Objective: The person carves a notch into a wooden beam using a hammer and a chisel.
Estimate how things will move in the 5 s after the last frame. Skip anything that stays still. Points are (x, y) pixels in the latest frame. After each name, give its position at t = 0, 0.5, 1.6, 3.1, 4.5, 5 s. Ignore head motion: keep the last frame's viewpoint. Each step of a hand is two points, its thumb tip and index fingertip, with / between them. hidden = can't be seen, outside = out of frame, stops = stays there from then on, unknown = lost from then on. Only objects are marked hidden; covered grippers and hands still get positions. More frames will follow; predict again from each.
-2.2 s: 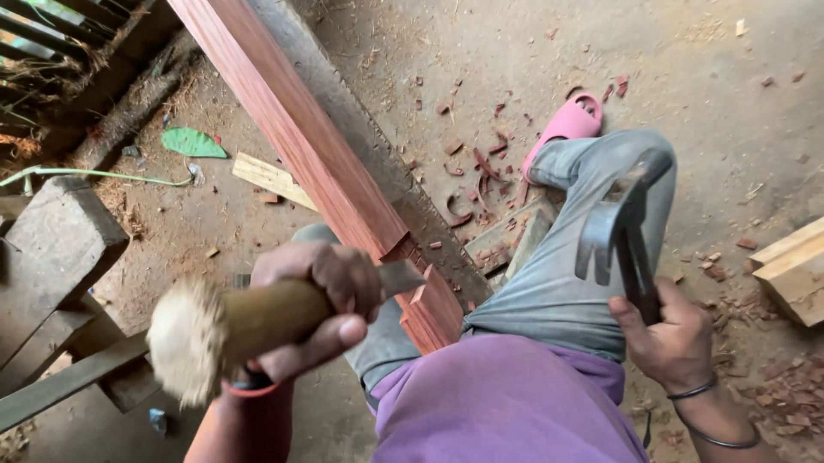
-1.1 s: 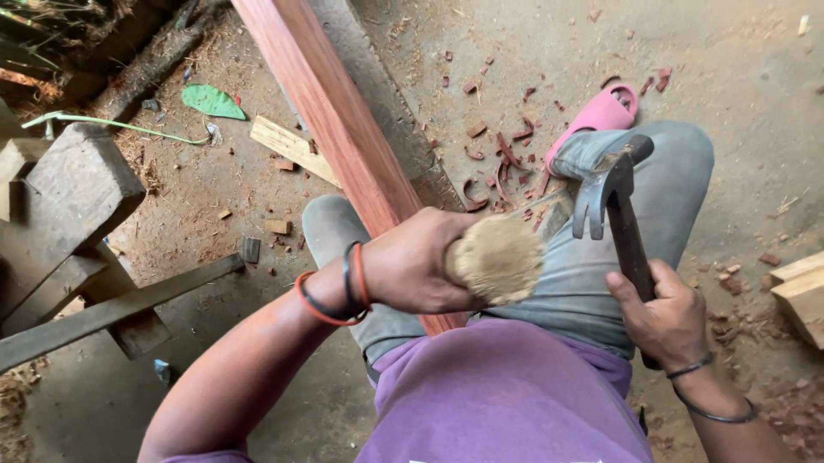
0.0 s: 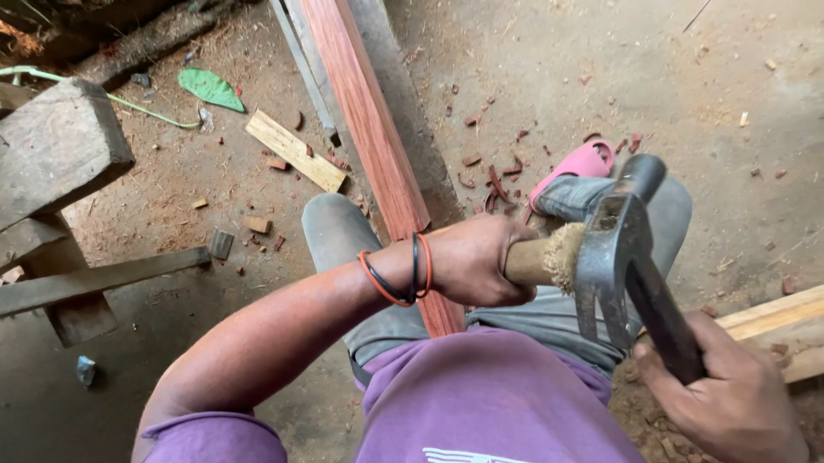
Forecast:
claw hammer with dark handle: (640, 283) (616, 301) (646, 284) (801, 378) (800, 376) (713, 295)
left hand: (523, 295)/(536, 273) (509, 291)/(520, 273) (517, 292)/(526, 272) (507, 290)/(511, 275) (510, 287)/(517, 272) (507, 288)/(506, 275)
right hand: (695, 343)/(719, 336) (638, 364)/(654, 330) (636, 351)/(653, 331) (679, 363)/(708, 330) (680, 356)/(687, 370) (624, 346)/(636, 326)

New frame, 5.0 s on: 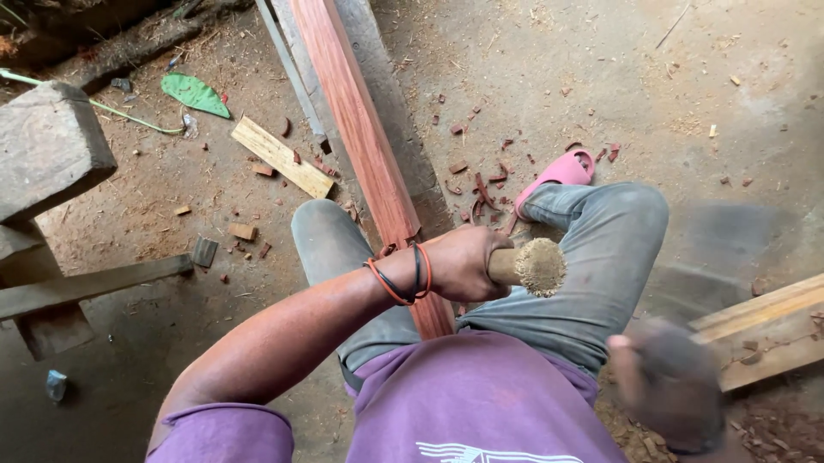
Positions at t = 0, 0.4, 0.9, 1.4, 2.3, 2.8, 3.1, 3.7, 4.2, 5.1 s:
claw hammer with dark handle: (695, 296) (763, 382) (765, 396) (698, 337) (632, 282) (571, 299) (769, 336) (658, 292) (666, 296) (652, 293)
chisel with frayed wooden handle: (506, 266) (503, 263) (496, 266) (484, 267) (497, 256) (504, 264) (508, 252) (504, 255) (501, 258) (505, 251)
left hand: (500, 289)/(500, 277) (500, 290)/(500, 275) (495, 289)/(497, 274) (485, 294)/(493, 270) (514, 290)/(522, 256) (513, 292)/(505, 273) (511, 281)/(504, 262) (504, 284)/(505, 265) stops
right hand: (612, 345)/(624, 325) (633, 354)/(642, 358) (646, 347)/(681, 334) (604, 356)/(627, 347) (604, 336)/(613, 326) (592, 347)/(608, 335) (649, 354)/(664, 336) (614, 343)/(635, 339) (613, 352)/(630, 343) (618, 354)/(640, 346)

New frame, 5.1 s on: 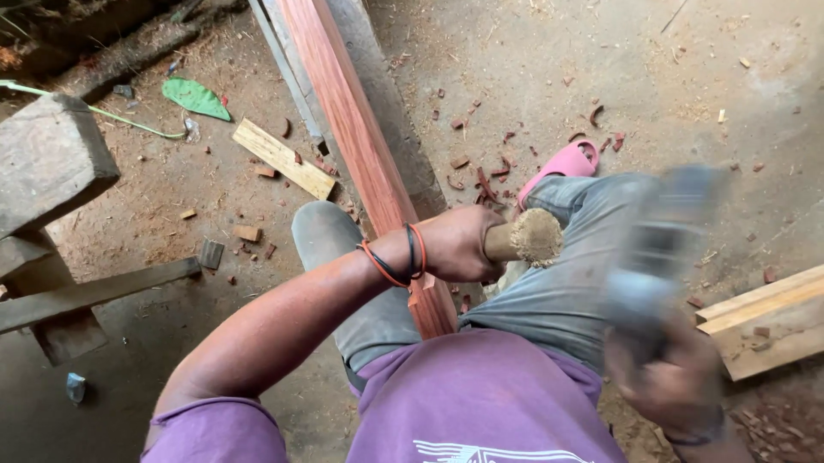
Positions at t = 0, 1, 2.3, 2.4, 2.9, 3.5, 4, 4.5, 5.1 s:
claw hammer with dark handle: (653, 277) (773, 343) (552, 254) (601, 259) (603, 255) (751, 339) (552, 295) (688, 265) (724, 278)
chisel with frayed wooden handle: (501, 242) (509, 236) (479, 237) (481, 235) (483, 239) (471, 247) (463, 248) (496, 229) (503, 232)
left hand: (495, 276)/(498, 261) (493, 262)/(493, 248) (484, 269)/(492, 251) (486, 271)/(492, 251) (479, 265)/(484, 251) (476, 272)/(485, 248) (468, 271)/(475, 249) (509, 260)/(508, 237) (502, 255)/(507, 239)
right hand: (620, 340)/(642, 331) (656, 334)/(678, 332) (582, 328)/(596, 312) (596, 325)/(611, 309) (589, 322)/(605, 310) (591, 324)/(612, 326) (573, 321)/(585, 313) (624, 326)/(633, 304) (640, 322)/(660, 306)

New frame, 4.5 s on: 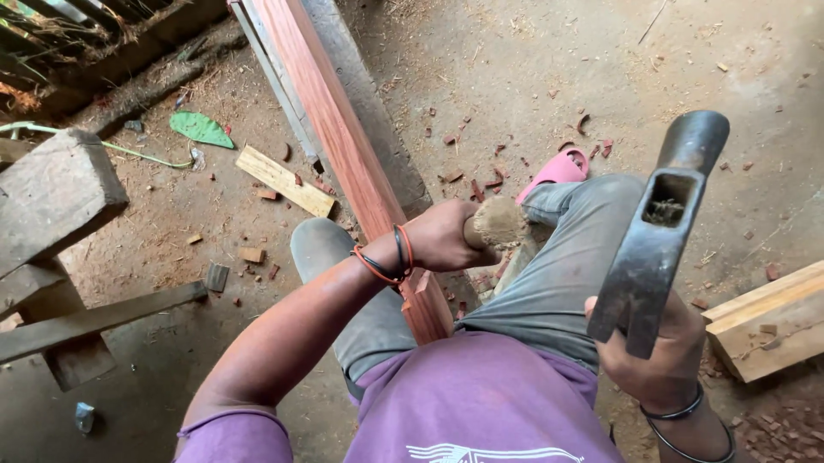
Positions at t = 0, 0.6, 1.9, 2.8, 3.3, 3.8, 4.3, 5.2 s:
claw hammer with dark handle: (657, 251) (690, 261) (529, 248) (499, 261) (500, 260) (520, 246) (599, 256) (576, 244)
chisel with frayed wooden handle: (479, 230) (487, 233) (463, 234) (445, 239) (441, 245) (448, 249) (197, 287) (319, 287)
left hand: (493, 259)/(491, 238) (487, 255)/(492, 241) (461, 258)/(465, 244) (451, 268)/(462, 244) (448, 269)/(450, 249) (449, 278)/(464, 248) (284, 273)/(261, 257) (338, 293)/(322, 284)
right hand: (602, 314)/(609, 292) (617, 309)/(634, 292) (555, 309)/(563, 296) (550, 307)/(555, 296) (543, 317)/(550, 300) (545, 306)/(555, 296) (590, 308)/(614, 309) (580, 285)/(603, 283)

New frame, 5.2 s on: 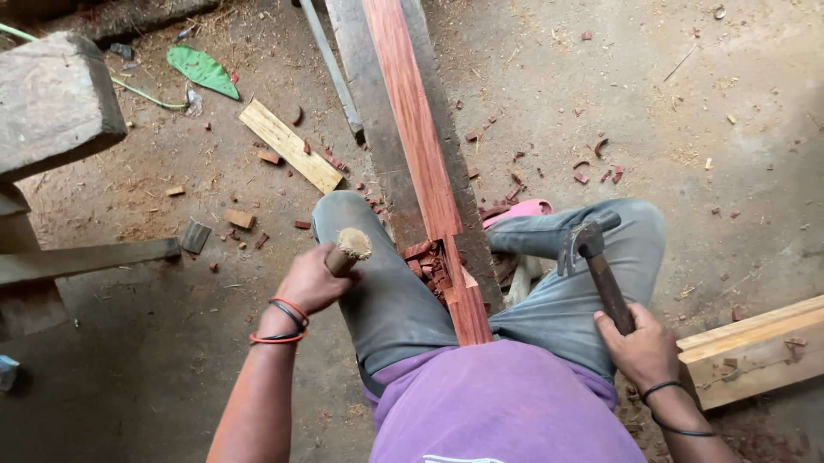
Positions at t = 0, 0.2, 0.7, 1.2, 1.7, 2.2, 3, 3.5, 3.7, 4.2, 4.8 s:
claw hammer with dark handle: (601, 273) (601, 269) (594, 267) (606, 283) (598, 270) (606, 278) (612, 288) (607, 280) (605, 263) (628, 251) (596, 299)
chisel with frayed wooden handle: (340, 260) (252, 240) (407, 262) (523, 248) (508, 238) (508, 240) (510, 247) (500, 242) (488, 246) (465, 235) (453, 238)
left hand: (360, 271)/(342, 258) (322, 243)/(294, 223) (495, 289)/(488, 225) (552, 292)/(575, 252) (546, 278)/(562, 233) (543, 281)/(558, 237) (541, 288)/(554, 243) (532, 285)/(541, 241) (521, 280)/(531, 234) (511, 276)/(519, 230) (495, 281)/(519, 239)
right hand: (598, 313)/(617, 315) (599, 310)/(615, 312) (593, 308)/(609, 308) (592, 298)/(612, 298) (592, 295)/(611, 297) (593, 292)/(612, 293) (594, 290)/(612, 294) (593, 290)/(611, 292) (598, 288)/(614, 296) (721, 328)/(719, 297) (629, 358)/(651, 301)

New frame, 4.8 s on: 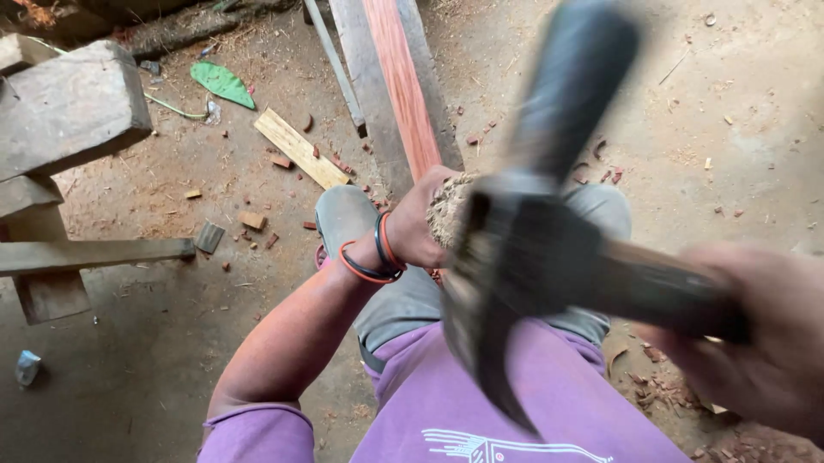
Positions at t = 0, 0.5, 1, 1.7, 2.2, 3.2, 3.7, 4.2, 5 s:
claw hammer with dark handle: (586, 270) (556, 285) (580, 284) (529, 266) (580, 210) (698, 167) (697, 160) (696, 154) (700, 147)
chisel with frayed wooden handle: (447, 213) (442, 224) (445, 218) (423, 219) (523, 237) (490, 220) (486, 218) (485, 216) (476, 198)
left hand: (487, 252)/(508, 212) (472, 265)/(489, 222) (468, 260)/(480, 204) (471, 242)/(474, 220) (520, 254)/(535, 204) (521, 258)/(529, 233) (516, 256)/(526, 225) (515, 253)/(526, 221) (510, 238)/(520, 198)
right hand: (619, 323)/(638, 269) (609, 331)/(647, 300) (605, 330)/(625, 284) (601, 335)/(636, 281) (621, 302)/(656, 261) (694, 279)/(722, 262) (694, 270)/(710, 252) (692, 265)/(705, 239) (693, 264)/(710, 255)

